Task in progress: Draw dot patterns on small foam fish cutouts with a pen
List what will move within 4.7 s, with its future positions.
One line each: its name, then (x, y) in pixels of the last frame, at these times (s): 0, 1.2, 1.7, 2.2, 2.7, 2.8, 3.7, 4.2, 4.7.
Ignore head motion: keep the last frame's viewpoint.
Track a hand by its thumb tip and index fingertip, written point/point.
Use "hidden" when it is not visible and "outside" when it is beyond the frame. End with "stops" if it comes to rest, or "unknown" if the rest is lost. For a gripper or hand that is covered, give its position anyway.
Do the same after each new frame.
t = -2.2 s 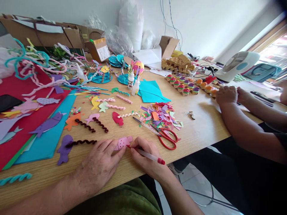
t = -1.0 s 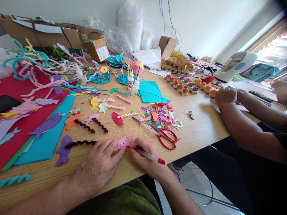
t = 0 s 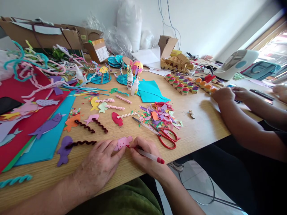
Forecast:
red pen with translucent barrel: (146, 154) (146, 154) (146, 155) (146, 154) (151, 154) (156, 155) (148, 140) (150, 143) (150, 143)
black pen with translucent barrel: (146, 126) (146, 126) (146, 126) (146, 126) (146, 126) (146, 126) (146, 126) (146, 126) (148, 120)
left hand: (114, 157)/(126, 146) (114, 156)/(126, 147) (114, 156)/(126, 146) (115, 157)/(126, 146) (114, 157)/(126, 146) (114, 157)/(126, 147) (106, 154)/(118, 150) (99, 156)/(118, 156) (104, 150)/(121, 150)
right hand: (133, 149)/(133, 152) (133, 149)/(133, 152) (133, 149)/(133, 152) (133, 149)/(133, 153) (136, 147)/(136, 150) (140, 145)/(141, 149) (146, 139)/(141, 136) (152, 131)/(150, 133) (154, 127)/(151, 123)

